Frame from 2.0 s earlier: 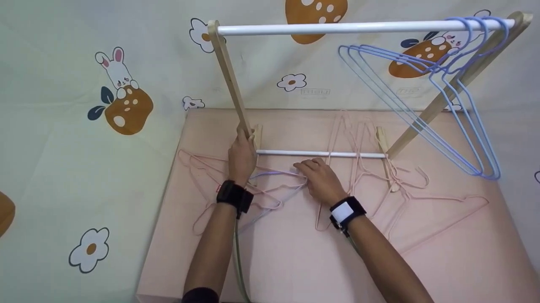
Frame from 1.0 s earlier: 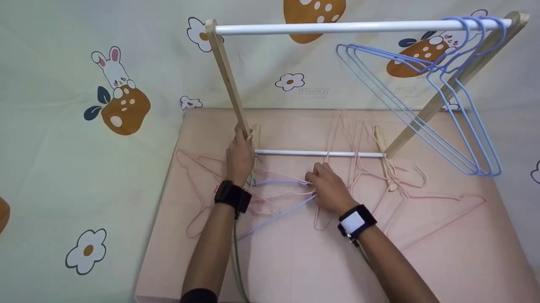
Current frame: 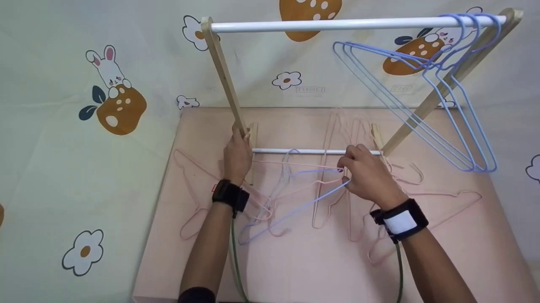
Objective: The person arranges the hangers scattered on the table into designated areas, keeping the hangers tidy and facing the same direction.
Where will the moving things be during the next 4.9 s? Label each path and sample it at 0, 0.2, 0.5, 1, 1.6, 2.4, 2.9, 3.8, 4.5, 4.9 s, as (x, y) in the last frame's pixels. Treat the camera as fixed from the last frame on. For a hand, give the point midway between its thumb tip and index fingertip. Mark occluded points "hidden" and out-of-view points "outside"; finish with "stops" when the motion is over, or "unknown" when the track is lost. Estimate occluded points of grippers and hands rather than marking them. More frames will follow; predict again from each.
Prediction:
blue wire hanger: (294, 192) (304, 191) (314, 187) (326, 180) (338, 173) (332, 197) (327, 197) (319, 167) (353, 155) (352, 151)
pink wire hanger: (277, 180) (284, 181) (288, 184) (288, 192) (288, 195) (286, 209) (285, 208) (282, 174) (310, 162) (313, 163)
right hand: (340, 175) (349, 169) (354, 165) (365, 160) (389, 155) (370, 185) (362, 193) (376, 169) (439, 146) (443, 152)

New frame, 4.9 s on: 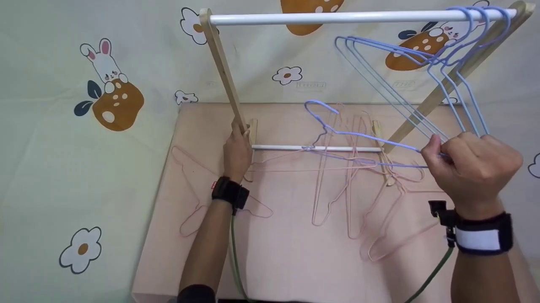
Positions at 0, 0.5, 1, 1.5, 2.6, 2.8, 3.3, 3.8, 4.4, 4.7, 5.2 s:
blue wire hanger: (354, 148) (356, 151) (365, 156) (353, 178) (357, 148) (356, 147) (358, 144) (367, 122) (357, 130) (358, 136) (365, 136)
pink wire hanger: (314, 161) (324, 160) (314, 177) (323, 198) (318, 183) (316, 185) (302, 198) stops
right hand: (448, 150) (444, 154) (452, 153) (433, 160) (453, 150) (452, 149) (456, 148) (441, 146) (433, 144) (435, 143) (409, 160)

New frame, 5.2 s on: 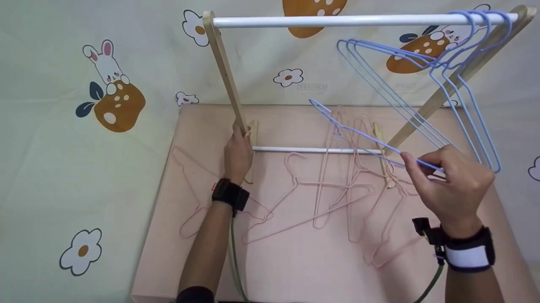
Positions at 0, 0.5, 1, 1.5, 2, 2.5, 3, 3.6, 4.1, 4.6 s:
blue wire hanger: (367, 139) (372, 140) (381, 140) (376, 145) (376, 160) (407, 167) (413, 174) (434, 148) (427, 121) (447, 104)
right hand: (411, 163) (402, 166) (407, 182) (383, 198) (350, 189) (331, 187) (326, 157) (327, 122) (322, 91) (329, 72)

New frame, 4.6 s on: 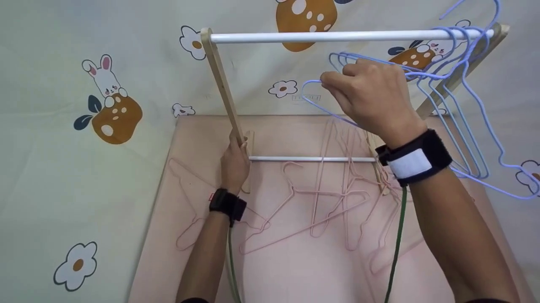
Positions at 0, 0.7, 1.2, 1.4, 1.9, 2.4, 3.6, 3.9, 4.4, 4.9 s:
blue wire hanger: (435, 114) (409, 114) (406, 115) (404, 114) (403, 108) (393, 101) stops
right hand: (322, 85) (311, 92) (311, 94) (314, 93) (317, 86) (306, 87) (362, 153) (375, 163) (378, 153) (379, 157)

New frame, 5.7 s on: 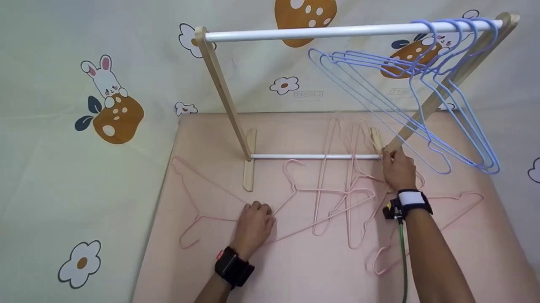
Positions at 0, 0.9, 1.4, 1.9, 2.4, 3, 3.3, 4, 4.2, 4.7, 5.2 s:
pink wire hanger: (302, 207) (306, 206) (300, 194) (286, 175) (265, 156) (255, 118) (244, 97) (234, 98) (234, 105) (238, 101) (243, 97)
left hand: (269, 219) (271, 212) (265, 202) (244, 190) (222, 178) (203, 143) (187, 119) (188, 118) (193, 125) (196, 127) (196, 133)

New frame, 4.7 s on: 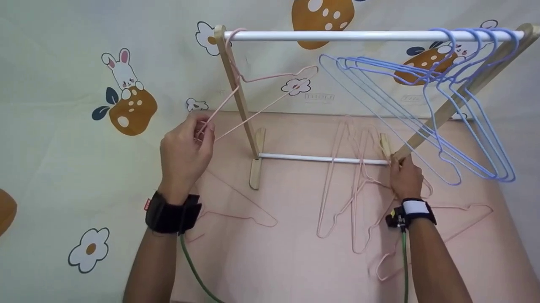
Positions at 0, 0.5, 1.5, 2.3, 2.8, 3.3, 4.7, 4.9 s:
pink wire hanger: (218, 199) (218, 199) (218, 199) (218, 199) (211, 211) (219, 224) (245, 223) (246, 226)
left hand: (208, 123) (208, 128) (189, 167) (207, 201) (213, 210) (226, 221) (233, 217) (240, 209)
right hand: (393, 162) (393, 162) (394, 162) (392, 161) (392, 164) (393, 164) (396, 165) (402, 171)

